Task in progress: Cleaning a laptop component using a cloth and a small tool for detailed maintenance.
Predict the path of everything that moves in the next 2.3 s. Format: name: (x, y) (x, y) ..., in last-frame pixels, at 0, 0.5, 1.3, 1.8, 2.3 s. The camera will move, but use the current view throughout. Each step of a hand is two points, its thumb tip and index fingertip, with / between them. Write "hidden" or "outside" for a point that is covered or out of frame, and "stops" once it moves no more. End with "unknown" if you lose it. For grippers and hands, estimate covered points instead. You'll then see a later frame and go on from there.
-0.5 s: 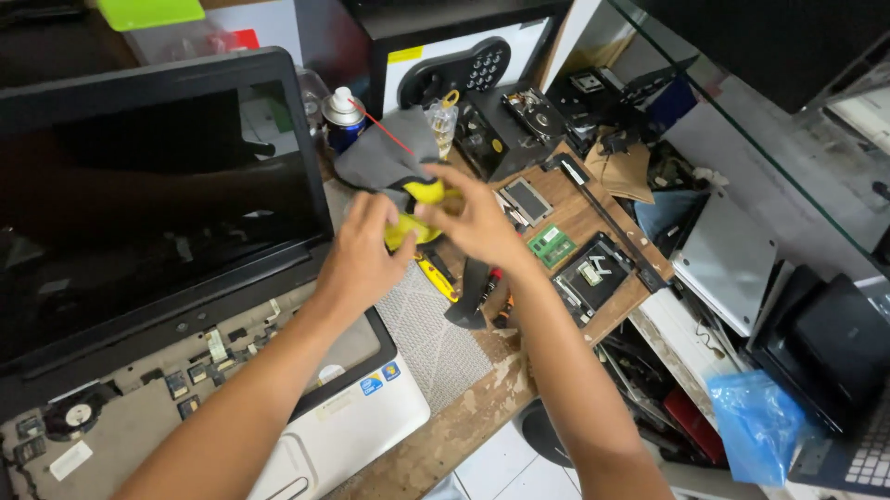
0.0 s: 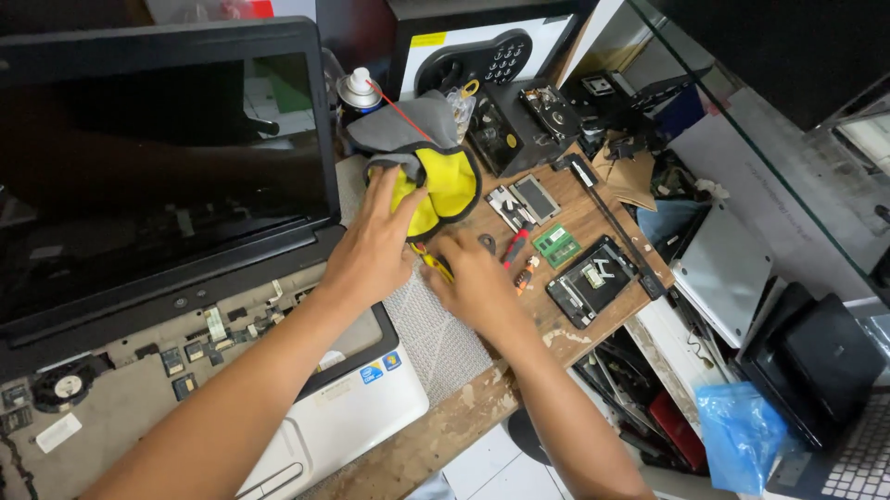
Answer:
gray and yellow cloth: (420, 160) (417, 171) (439, 177) stops
yellow utility knife: (435, 265) (480, 286) (481, 278) (485, 251) (486, 257)
red-handled screwdriver: (513, 249) (513, 249) (604, 236) (606, 255) (599, 270)
left hand: (401, 249)/(420, 194) (410, 247)/(413, 232) (477, 287)/(470, 271) (478, 290)/(478, 275) (485, 311)/(495, 270)
right hand: (422, 272)/(430, 254) (478, 301)/(488, 285) (492, 250)/(500, 240) (506, 274)/(509, 265) (532, 262)/(530, 242)

